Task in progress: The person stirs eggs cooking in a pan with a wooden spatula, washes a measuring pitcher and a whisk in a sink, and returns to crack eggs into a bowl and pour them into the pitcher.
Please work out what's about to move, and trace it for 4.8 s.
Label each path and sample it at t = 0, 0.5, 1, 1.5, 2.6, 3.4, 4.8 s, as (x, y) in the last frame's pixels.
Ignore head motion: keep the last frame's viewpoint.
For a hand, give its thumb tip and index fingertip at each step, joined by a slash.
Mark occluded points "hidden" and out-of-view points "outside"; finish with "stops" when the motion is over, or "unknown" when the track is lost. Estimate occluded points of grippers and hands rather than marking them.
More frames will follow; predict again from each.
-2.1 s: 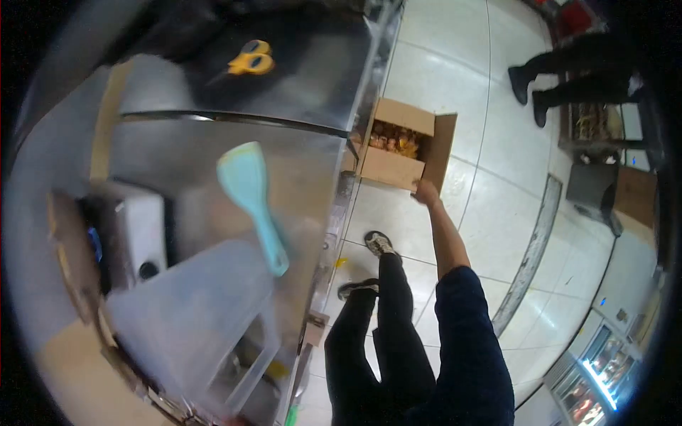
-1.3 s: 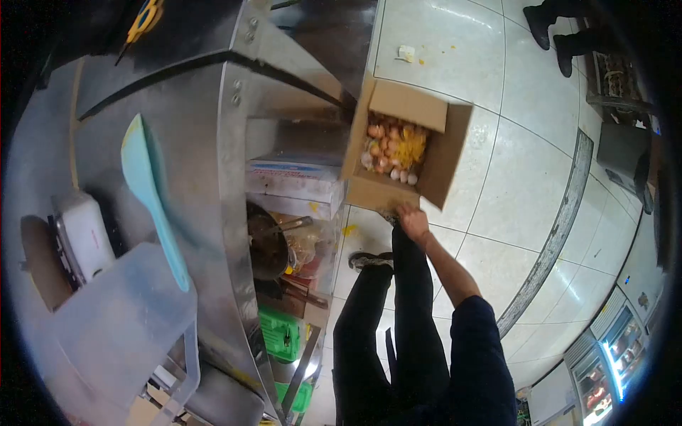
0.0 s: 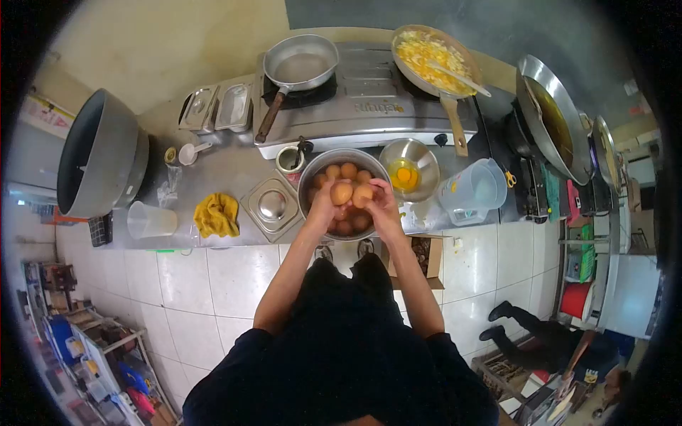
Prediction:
brown egg: (341, 193) (358, 177) (394, 156) (414, 150) hidden hidden hidden
brown egg: (362, 195) (375, 172) (414, 160) (425, 153) hidden hidden hidden
brown egg: hidden hidden hidden hidden (359, 184) (417, 157) hidden
brown egg: hidden hidden hidden hidden (377, 177) (434, 164) (460, 269)
left hand: (335, 179)/(350, 183) (346, 169)/(359, 164) (411, 165)/(406, 154) (425, 159)/(422, 148) (382, 186)/(373, 176) (423, 161)/(424, 146) (361, 206)/(365, 193)
right hand: (362, 200)/(366, 184) (375, 184)/(380, 163) (412, 171)/(415, 153) (423, 163)/(428, 146) (390, 195)/(393, 173) (430, 169)/(439, 155) (455, 262)/(465, 261)

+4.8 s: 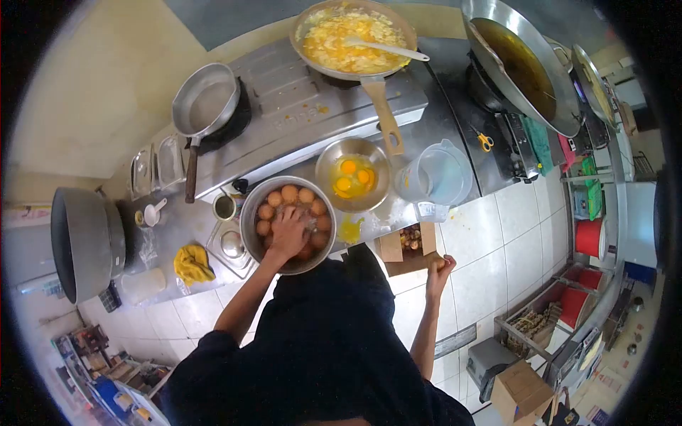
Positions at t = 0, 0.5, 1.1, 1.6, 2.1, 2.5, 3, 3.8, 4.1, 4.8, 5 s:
brown egg: (438, 263) (358, 229) (311, 215) (364, 180) (375, 177) (411, 247) (450, 249) (352, 165) (348, 166) (419, 239) hidden
brown egg: hidden hidden (305, 205) (340, 176) (355, 164) (404, 231) hidden hidden hidden hidden hidden
brown egg: hidden hidden hidden hidden hidden hidden (301, 212) (329, 169) (333, 165) (279, 219) (279, 217)
left hand: (307, 230)/(308, 216) (301, 240)/(299, 233) (289, 195)/(309, 193) (341, 182)/(343, 165) (345, 174)/(348, 153) (341, 223)/(341, 202) (303, 223)/(298, 203) (343, 167)/(343, 151) (348, 174)/(346, 156) (297, 221)/(299, 206) (301, 220)/(305, 199)
right hand: (431, 258)/(443, 253) (356, 240)/(365, 218) (310, 225)/(309, 207) (349, 184)/(347, 161) (360, 177)/(363, 157) (396, 235)/(414, 221) (446, 249)/(455, 242) (351, 175)/(361, 151) (353, 179)/(351, 153) (410, 247)/(426, 228) (425, 259)/(443, 239)

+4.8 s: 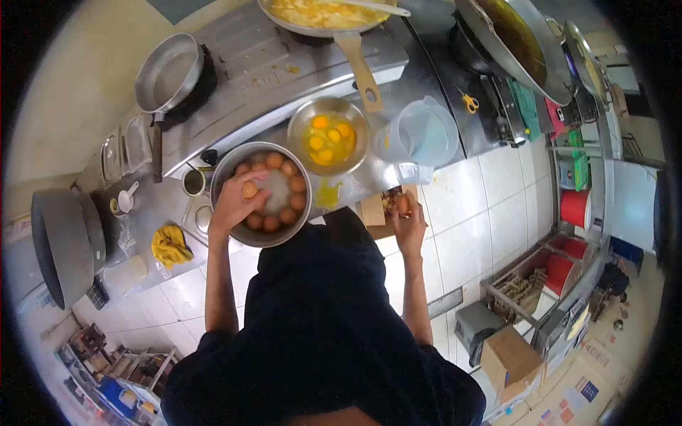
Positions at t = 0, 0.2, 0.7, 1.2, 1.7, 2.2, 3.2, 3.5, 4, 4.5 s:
brown egg: (249, 190) (248, 187) (245, 181) (242, 174) (301, 137) hidden hidden hidden hidden hidden
brown egg: hidden hidden hidden (277, 162) (326, 131) (326, 128) hidden hidden hidden hidden
brown egg: hidden hidden hidden hidden hidden hidden hidden (283, 173) (311, 145) (330, 115)
brown egg: hidden hidden hidden hidden hidden hidden hidden (265, 186) (275, 153) (311, 125)
left hand: (268, 190)/(270, 173) (275, 188)/(277, 165) (292, 179)/(283, 163) (226, 172)/(243, 155) (319, 133)/(321, 119) (323, 141)/(323, 117) (291, 192)/(290, 174) (289, 190)/(280, 166) (271, 149)/(284, 130) (308, 123)/(317, 107)
right hand: (392, 212)/(409, 191) (409, 223)/(427, 202) (324, 202)/(320, 183) (274, 178)/(278, 150) (324, 143)/(330, 113) (334, 141)/(327, 121) (401, 223)/(420, 204) (375, 204)/(380, 188) (294, 160)/(309, 127) (334, 122)/(340, 103)

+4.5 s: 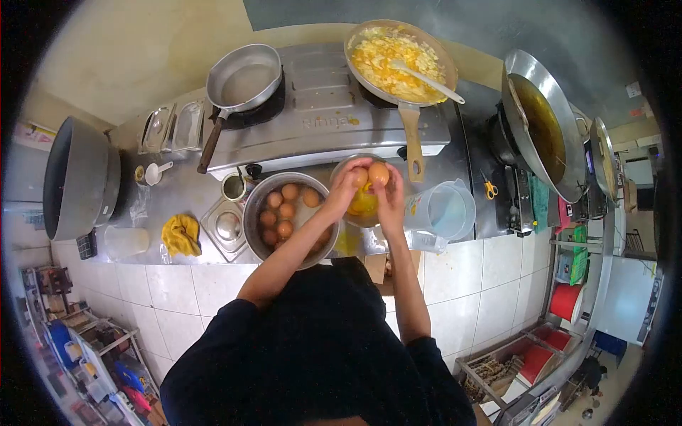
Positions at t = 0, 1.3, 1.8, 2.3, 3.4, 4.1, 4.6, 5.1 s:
brown egg: (378, 174) (395, 237) hidden hidden hidden hidden hidden hidden
brown egg: (359, 177) (326, 196) (306, 203) (289, 208) (372, 180) hidden hidden hidden
brown egg: hidden hidden hidden (302, 197) (389, 189) (405, 263) (418, 306) (404, 330)
left hand: (357, 174)/(369, 162) (351, 211)/(351, 200) (311, 209)/(309, 190) (308, 207)/(311, 196) (374, 177)/(381, 170) (355, 187)/(352, 180) (357, 192)/(353, 189) (365, 192)/(360, 187)
right hand: (380, 181)/(389, 165) (387, 236)/(402, 224) (416, 278)/(435, 267) (315, 217)/(311, 196) (375, 186)/(380, 175) (413, 264)/(415, 251) (417, 297)/(420, 296) (405, 321)/(407, 321)

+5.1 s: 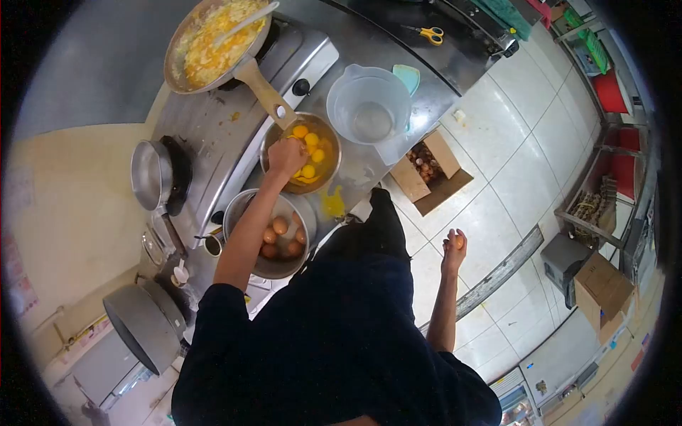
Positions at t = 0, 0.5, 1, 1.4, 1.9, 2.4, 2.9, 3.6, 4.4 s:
brown egg: (458, 242) (454, 235) (465, 242) (465, 235) (466, 233) (463, 230) (474, 250) (436, 314) (433, 314)
brown eggshell piece: hidden hidden (424, 252) (424, 252) (424, 252) (424, 252) (424, 252) (424, 252) (435, 202)
left hand: (304, 153)/(298, 153) (290, 164)/(283, 158) (306, 161)/(298, 154) (299, 164)/(290, 161) (299, 156)/(292, 155) (296, 169)/(288, 168) (380, 197)/(374, 192) (431, 255)/(432, 250) (438, 211)/(440, 203)
right hand: (452, 232)/(456, 229) (448, 227)/(452, 223) (459, 232)/(463, 229) (459, 225)/(462, 222) (459, 223)/(463, 220) (457, 220)/(461, 218) (468, 242)/(472, 239) (435, 309)/(437, 309) (432, 309)/(434, 311)

